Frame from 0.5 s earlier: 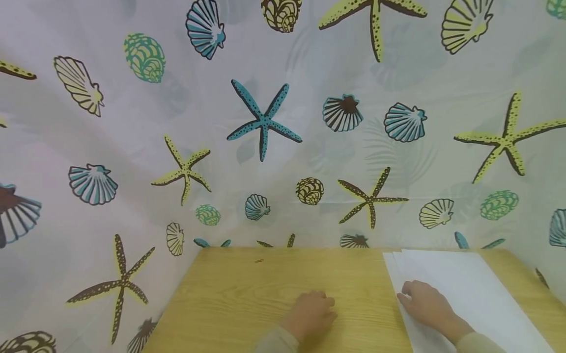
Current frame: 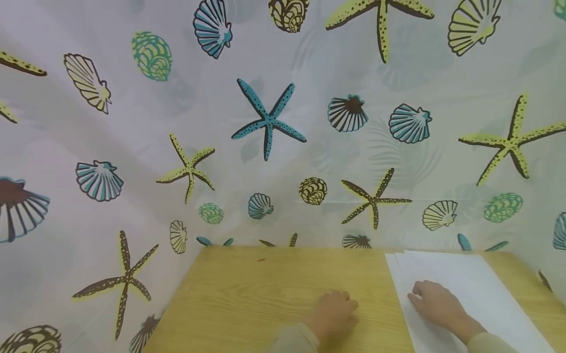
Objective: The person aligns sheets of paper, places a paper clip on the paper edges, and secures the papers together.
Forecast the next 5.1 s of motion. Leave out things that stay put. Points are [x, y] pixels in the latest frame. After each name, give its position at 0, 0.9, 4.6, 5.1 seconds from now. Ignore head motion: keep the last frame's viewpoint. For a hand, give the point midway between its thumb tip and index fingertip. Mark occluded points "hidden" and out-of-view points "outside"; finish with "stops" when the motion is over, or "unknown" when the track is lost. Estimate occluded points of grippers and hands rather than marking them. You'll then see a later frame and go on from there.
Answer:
stack of white paper sheets: [463, 303] [463, 303] [442, 303] [439, 303]
left hand: [354, 308] [383, 322] [406, 341] [403, 342]
right hand: [406, 289] [434, 286] [431, 290] [427, 291]

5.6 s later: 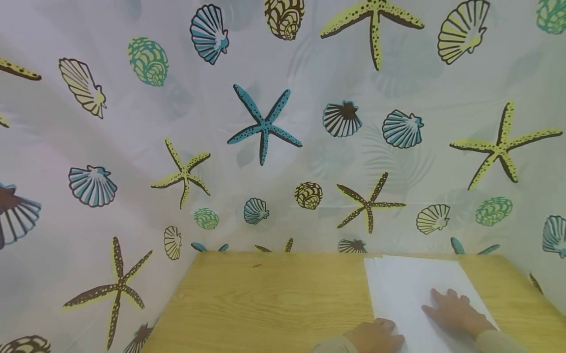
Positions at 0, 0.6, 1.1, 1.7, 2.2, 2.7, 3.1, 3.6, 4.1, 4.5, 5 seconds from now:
stack of white paper sheets: [430, 306] [424, 306] [420, 307] [418, 308] [413, 310] [409, 309] [405, 310] [399, 309] [394, 310] [389, 310] [383, 310]
left hand: [397, 348] [395, 348] [393, 348] [390, 348] [386, 351] [383, 352] [380, 352] [374, 352] outside outside outside
right hand: [419, 294] [414, 295] [411, 294] [410, 296] [405, 298] [401, 299] [398, 299] [392, 298] [389, 300] [385, 299] [379, 301]

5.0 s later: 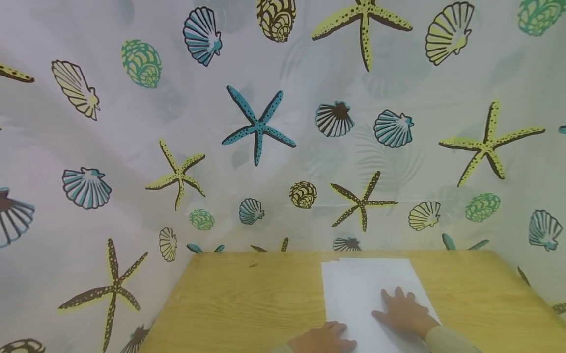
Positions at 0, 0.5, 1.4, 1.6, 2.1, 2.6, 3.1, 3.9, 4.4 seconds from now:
stack of white paper sheets: [377, 306] [372, 305] [362, 305] [359, 306] [353, 305] [346, 304] [344, 304] stops
left hand: outside outside [340, 352] [337, 352] [331, 348] [325, 347] [322, 346] [311, 323] [302, 305]
right hand: [374, 297] [370, 298] [362, 299] [359, 299] [354, 298] [348, 297] [346, 297] [348, 298] [358, 300]

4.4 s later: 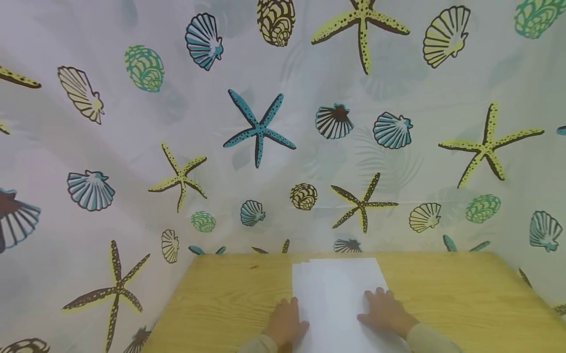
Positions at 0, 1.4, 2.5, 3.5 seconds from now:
left hand: [303, 307] [307, 308] [308, 302] [315, 308]

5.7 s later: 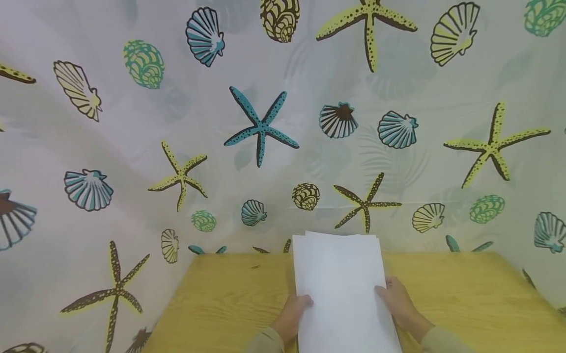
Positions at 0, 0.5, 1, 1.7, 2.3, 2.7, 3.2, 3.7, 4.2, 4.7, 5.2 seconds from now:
stack of white paper sheets: [342, 295] [345, 293] [345, 292] [347, 290] [345, 284] [344, 281] [345, 278] [346, 276] [345, 274] stops
right hand: [377, 277] [377, 273] [377, 275] [381, 267] [378, 264] [378, 262] [379, 258] [379, 257] [379, 255] stops

